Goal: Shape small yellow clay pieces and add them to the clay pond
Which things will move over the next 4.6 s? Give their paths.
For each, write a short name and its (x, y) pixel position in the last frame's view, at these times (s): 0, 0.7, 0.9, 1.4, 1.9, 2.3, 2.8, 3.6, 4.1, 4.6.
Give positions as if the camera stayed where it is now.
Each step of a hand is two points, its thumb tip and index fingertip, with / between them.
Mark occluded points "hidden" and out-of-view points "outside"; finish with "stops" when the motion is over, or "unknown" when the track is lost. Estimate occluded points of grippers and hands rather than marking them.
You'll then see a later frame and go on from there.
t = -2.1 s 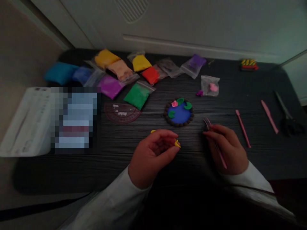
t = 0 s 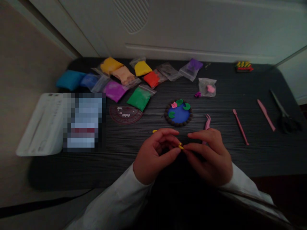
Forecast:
small yellow clay duck: (180, 146) (181, 147) (181, 147) (182, 149) (183, 149) (186, 139) (177, 115) stops
left hand: (181, 151)/(179, 135) (181, 150)/(178, 134) (180, 149)/(177, 133) (182, 150)/(179, 135) (182, 150)/(180, 135) (180, 147)/(179, 133) (178, 145)/(178, 136) stops
right hand: (188, 151)/(186, 149) (187, 152)/(185, 149) (187, 151)/(185, 149) (189, 153)/(186, 150) (190, 153)/(187, 149) (192, 142)/(189, 139) (184, 117)/(181, 115) (187, 119)/(182, 117) (185, 118)/(180, 115) (182, 118)/(179, 115)

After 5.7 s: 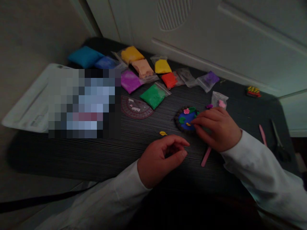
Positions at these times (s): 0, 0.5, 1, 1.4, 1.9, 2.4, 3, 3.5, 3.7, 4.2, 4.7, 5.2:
small yellow clay duck: (189, 125) (189, 124) (192, 129) (196, 134) (204, 143) (206, 169) (178, 124) (182, 110) (183, 113) (183, 116) (184, 116) (191, 125)
left hand: (187, 153)/(189, 146) (188, 153)/(189, 146) (187, 153)/(189, 147) (188, 153)/(189, 147) (190, 149)/(191, 143) (206, 173)/(208, 166) (180, 128)/(179, 124) (182, 113)/(183, 108) (181, 116)/(183, 110) (183, 118)/(183, 114) (182, 120)/(185, 115) (187, 130)/(191, 126)
right hand: (197, 127)/(192, 124) (194, 127)/(190, 122) (191, 126)/(186, 122) (190, 126)/(186, 124) (206, 144)/(206, 139) (207, 171)/(208, 167) (207, 134)/(203, 130) (209, 129)/(212, 127) (213, 133)/(219, 131) (212, 138)/(222, 141) (216, 138)/(212, 138) (199, 130)/(200, 126)

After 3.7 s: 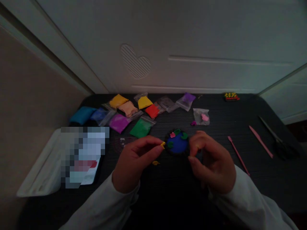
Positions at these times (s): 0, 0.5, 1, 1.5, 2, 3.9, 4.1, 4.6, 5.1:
small yellow clay duck: (163, 144) (163, 148) (164, 147) (172, 154) (173, 155) hidden (170, 161) (165, 155) (145, 140)
left hand: (161, 148)/(162, 143) (163, 150)/(162, 146) (163, 151)/(164, 147) (170, 160)/(173, 155) (172, 160)/(175, 156) (173, 163)/(172, 164) (171, 160)/(171, 162) (166, 153)/(167, 156) (143, 137)/(147, 139)
right hand: (191, 158)/(192, 158) (190, 164)/(195, 167) (192, 164)/(187, 167) (178, 157)/(177, 155) (180, 158)/(177, 157) (178, 168)/(172, 167) (179, 165)/(175, 167) (181, 161)/(176, 160) (177, 165)/(178, 164)

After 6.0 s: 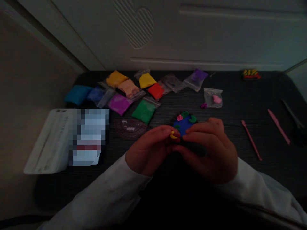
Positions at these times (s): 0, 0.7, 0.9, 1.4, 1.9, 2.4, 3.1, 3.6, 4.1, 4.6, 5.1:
small yellow clay duck: (173, 135) (179, 140) (179, 141) (179, 143) (180, 144) (181, 141) (182, 142) stops
left hand: (170, 131)/(175, 133) (176, 136)/(181, 137) (177, 136)/(180, 136) (177, 139)/(178, 135) (179, 140)/(179, 135) (178, 138)/(178, 135) (179, 141)/(180, 137) stops

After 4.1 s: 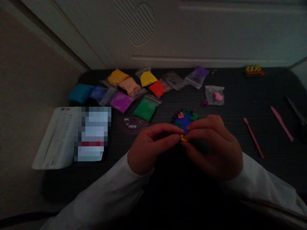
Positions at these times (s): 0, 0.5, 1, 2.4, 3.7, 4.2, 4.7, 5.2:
small yellow clay duck: (184, 139) (184, 140) (184, 140) (182, 139) (216, 117) hidden hidden hidden
left hand: (180, 138)/(182, 132) (181, 139)/(183, 134) (181, 138)/(182, 132) (180, 136)/(181, 133) (186, 112)/(189, 101) unknown
right hand: (187, 143)/(187, 140) (187, 142)/(186, 140) (187, 143)/(187, 140) (186, 142)/(184, 139) (221, 124)/(222, 118) unknown

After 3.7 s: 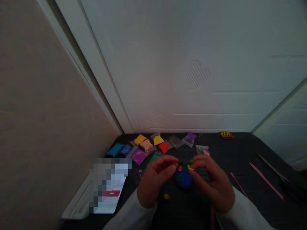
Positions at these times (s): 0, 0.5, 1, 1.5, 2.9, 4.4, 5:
small yellow clay duck: (191, 169) (206, 152) (195, 160) (194, 167) (194, 167) (194, 164) (192, 162)
left hand: (177, 166)/(178, 161) (180, 149)/(186, 141) (175, 161)/(184, 152) (186, 168)/(194, 161) (189, 168)/(193, 163) (189, 165)/(189, 157) (188, 162)/(187, 154)
right hand: (194, 173)/(193, 169) (206, 159)/(208, 154) (194, 163)/(196, 161) (192, 172)/(195, 168) (194, 176)/(195, 168) (196, 173)/(196, 167) (192, 169)/(193, 162)

